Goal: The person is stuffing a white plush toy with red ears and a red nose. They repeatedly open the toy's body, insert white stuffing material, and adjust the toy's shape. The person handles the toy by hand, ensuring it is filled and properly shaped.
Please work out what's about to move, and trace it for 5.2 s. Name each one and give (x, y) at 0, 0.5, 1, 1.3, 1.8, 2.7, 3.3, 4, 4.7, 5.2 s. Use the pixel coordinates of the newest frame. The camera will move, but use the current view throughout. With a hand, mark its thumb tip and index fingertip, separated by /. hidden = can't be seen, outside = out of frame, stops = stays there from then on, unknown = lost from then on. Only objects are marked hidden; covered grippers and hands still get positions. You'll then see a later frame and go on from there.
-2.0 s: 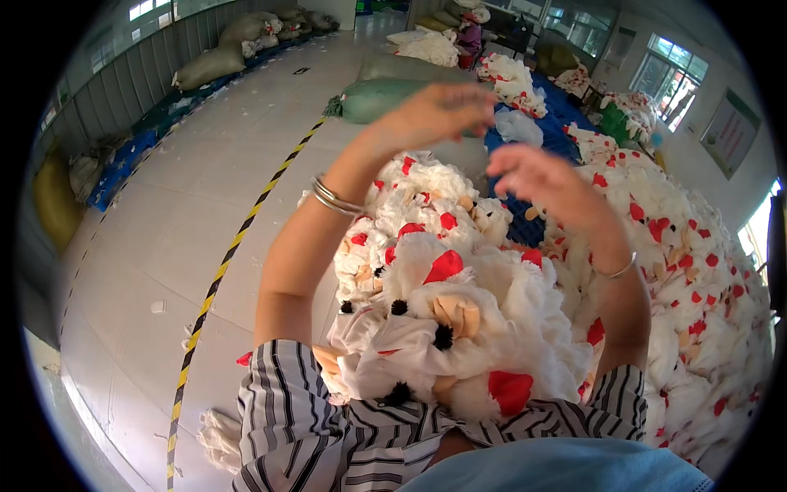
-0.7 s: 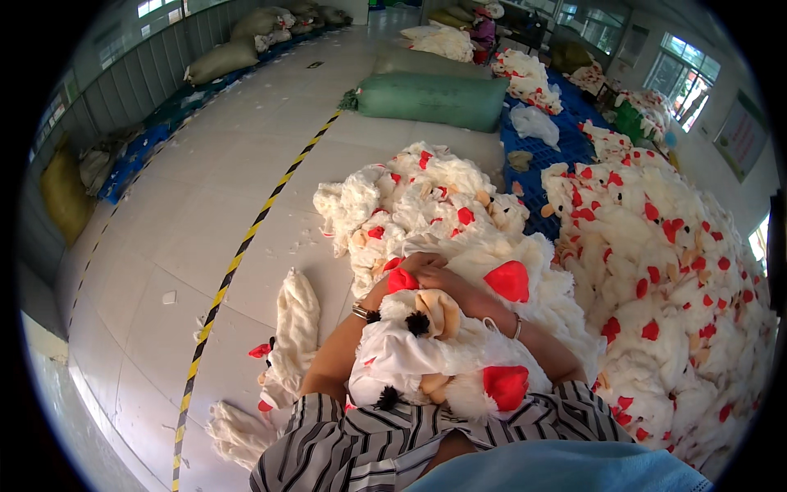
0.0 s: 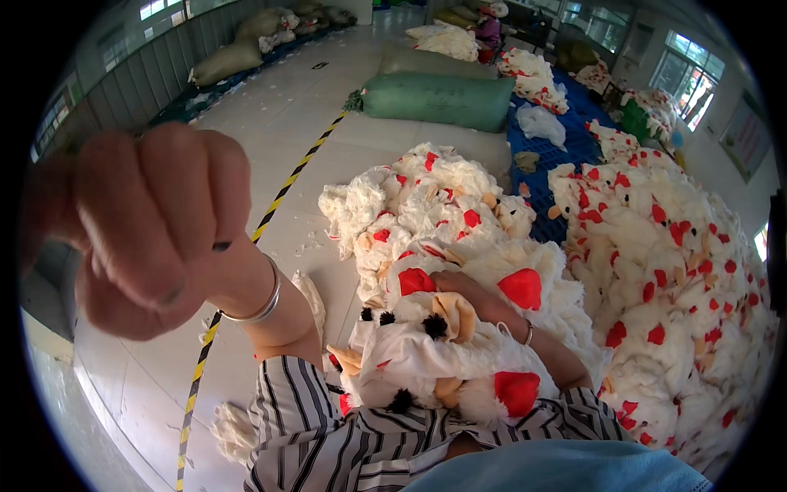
white plush lamb skin with red paws: (440, 322) (440, 322) (440, 322) (440, 322) (440, 322) (511, 295) (495, 293) (522, 303) (591, 268) (512, 169)
left hand: (151, 213)/(153, 141) (454, 84)/(467, 23) (161, 27)/outside (149, 35)/(139, 24) (480, 212)/(483, 210) (508, 273)/(510, 270) (587, 167)/(576, 175) (544, 262)/(541, 263) (582, 178)/(603, 195) (495, 156)/(498, 149)
right hand: (443, 306)/(437, 294) (444, 297)/(440, 290) (449, 303)/(443, 290) (440, 307)/(429, 285) (443, 304)/(434, 291) (574, 224)/(574, 210) (377, 285)/(376, 274) (497, 372)/(503, 356) (657, 191)/(651, 176) (523, 173)/(534, 148)

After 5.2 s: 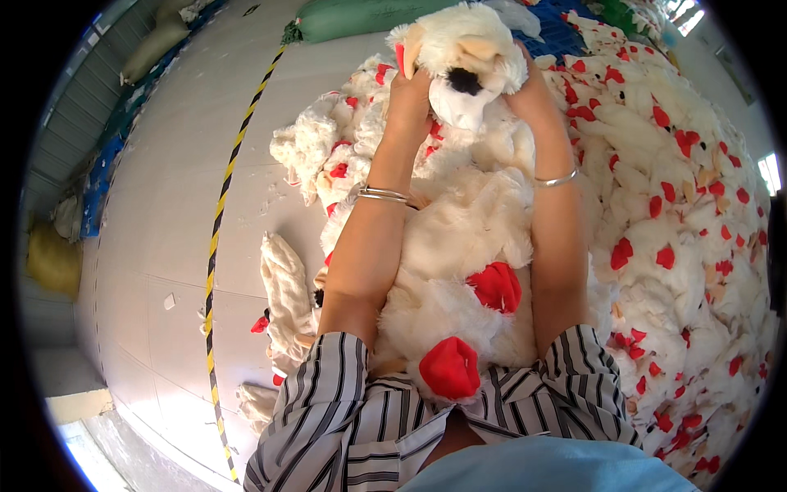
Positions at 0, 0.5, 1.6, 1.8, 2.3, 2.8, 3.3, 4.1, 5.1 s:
white plush lamb skin with red paws: (465, 76) (457, 101) (446, 134) (451, 121) (449, 123) (464, 144) (441, 149) (440, 134) (448, 120)
left hand: (439, 59)/(443, 49) (429, 76)/(442, 80) (368, 76)/(370, 70) (344, 69)/(350, 61) (343, 85)/(353, 78) (472, 141)/(460, 112) (434, 101)/(432, 108) (436, 94)/(438, 104) (435, 88)/(443, 99)
right hand: (486, 76)/(498, 40) (508, 85)/(483, 70) (542, 97)/(529, 90) (543, 98)/(539, 100) (549, 94)/(542, 93) (516, 85)/(512, 89) (450, 124)/(457, 113) (450, 106)/(457, 123) (463, 111)/(451, 112)

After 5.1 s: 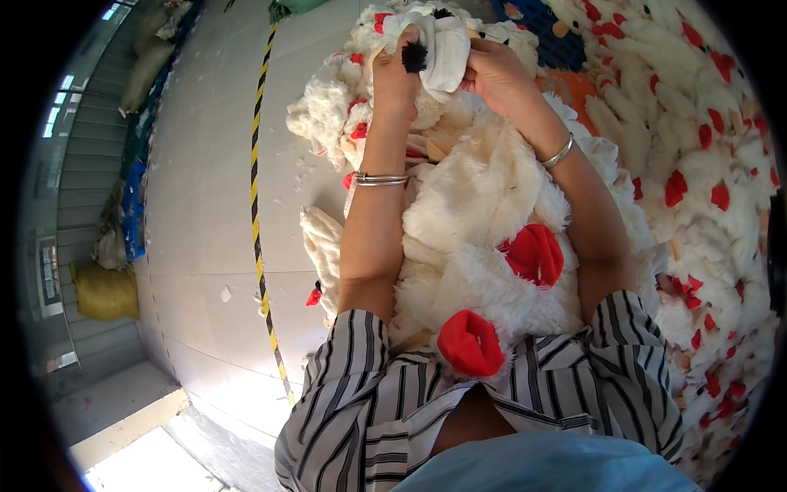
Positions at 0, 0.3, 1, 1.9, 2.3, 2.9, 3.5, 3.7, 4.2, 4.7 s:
white plush lamb skin with red paws: (438, 61) (430, 59) (457, 70) (462, 69) (459, 76) (451, 89) (455, 91) (454, 92) (429, 103) (440, 91)
left hand: (410, 30)/(427, 39) (384, 37)/(396, 57) (447, 75)/(431, 63) (415, 57)/(411, 37) (452, 56)/(445, 47) (447, 61)/(442, 62) (442, 57)/(442, 60) (444, 62)/(443, 64) (381, 30)/(394, 27) (427, 60)/(436, 49)
right hand: (452, 47)/(440, 51) outside (490, 31)/(479, 31) (512, 24)/(495, 18) (484, 41)/(477, 35) (470, 38)/(470, 34) (473, 56)/(472, 49) (478, 56)/(479, 50) (435, 76)/(433, 60) (457, 58)/(464, 54)

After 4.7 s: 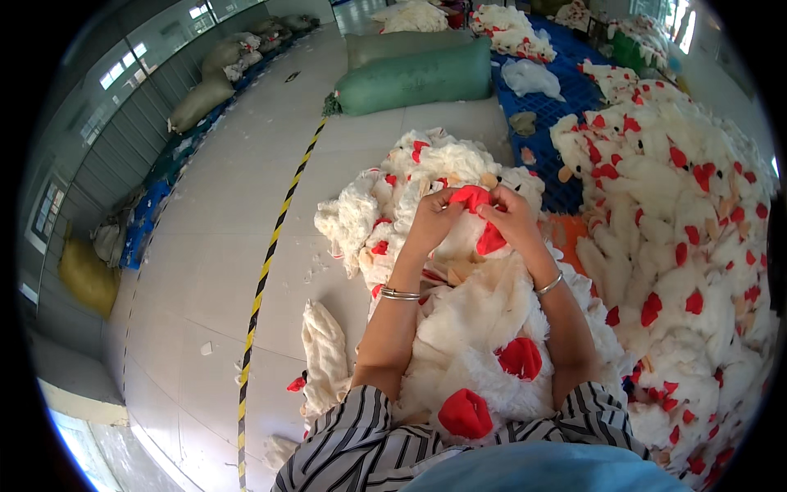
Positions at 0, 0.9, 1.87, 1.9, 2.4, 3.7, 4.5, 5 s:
white plush lamb skin with red paws: (465, 231) (467, 235) (438, 204) (433, 200) (441, 231) hidden hidden hidden
white plush lamb skin with red paws: (477, 317) (477, 317) (477, 317) (477, 317) (477, 317) (489, 321) (547, 281) (486, 202)
left hand: (461, 205)/(469, 197) (470, 211)/(476, 203) (339, 185)/(358, 182) (344, 182)/(363, 181) (453, 187)/(464, 189) (462, 190)/(471, 190) (517, 205)/(528, 207) (469, 179)/(475, 169)
right hand: (482, 206)/(487, 204) (480, 206)/(477, 193) (546, 175)/(549, 175) (534, 182)/(537, 179) (453, 250)/(457, 245) (482, 361)/(478, 347) (563, 160)/(559, 152) (516, 165)/(507, 163)

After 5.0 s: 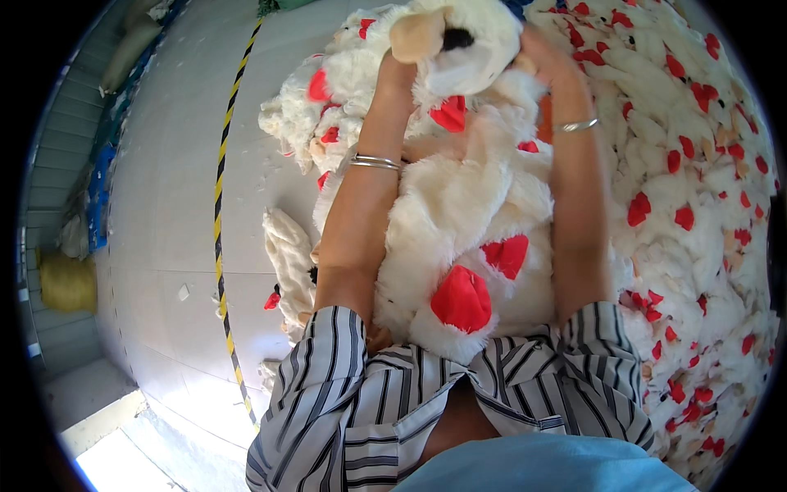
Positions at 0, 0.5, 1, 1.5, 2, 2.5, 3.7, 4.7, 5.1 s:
white plush lamb skin with red paws: (457, 68) (462, 89) (445, 81) (444, 77) (412, 92) (408, 83) (450, 69) (523, 61) hidden
left hand: (434, 38)/(441, 29) (452, 75)/(448, 50) (336, 39)/(339, 47) (333, 47)/(320, 47) (405, 60)/(404, 61) (390, 51)/(397, 52) (443, 99)/(429, 88) (350, 50)/(360, 43) (355, 53)/(364, 47)
right hand: (498, 24)/(485, 21) (484, 57)/(469, 59) (556, 44)/(550, 38) (569, 32)/(564, 26) (490, 28)/(480, 27) (422, 102)/(425, 83) (492, 53)/(484, 55) (586, 37)/(578, 27) (519, 89)/(497, 58)

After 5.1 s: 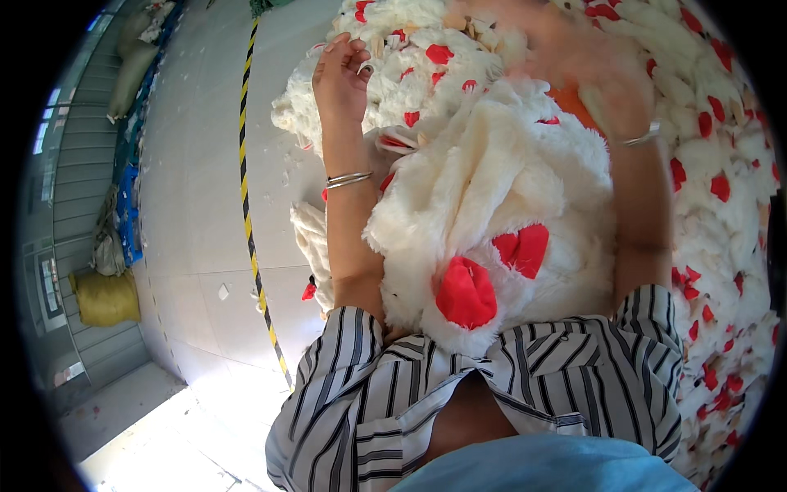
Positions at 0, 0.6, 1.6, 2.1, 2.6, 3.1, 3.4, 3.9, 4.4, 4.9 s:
white plush lamb skin with red paws: (461, 184) (439, 140) (435, 99) (472, 53) (454, 29) (473, 43) (474, 35) (482, 45) (439, 48) (433, 46)
left hand: (339, 45)/(348, 37) (382, 38)/(404, 37) (373, 40)/(385, 39) (453, 23)/(446, 9) outside (439, 2)/outside outside (453, 18)/(434, 4) (411, 7)/(425, 16) (399, 7)/(419, 16)
right hand: (508, 60)/(480, 27) (439, 19)/(461, 24) (466, 58)/(460, 44) outside (496, 9)/(476, 12) (484, 7)/(474, 6) outside outside (468, 15)/(468, 20) (453, 57)/(446, 44)

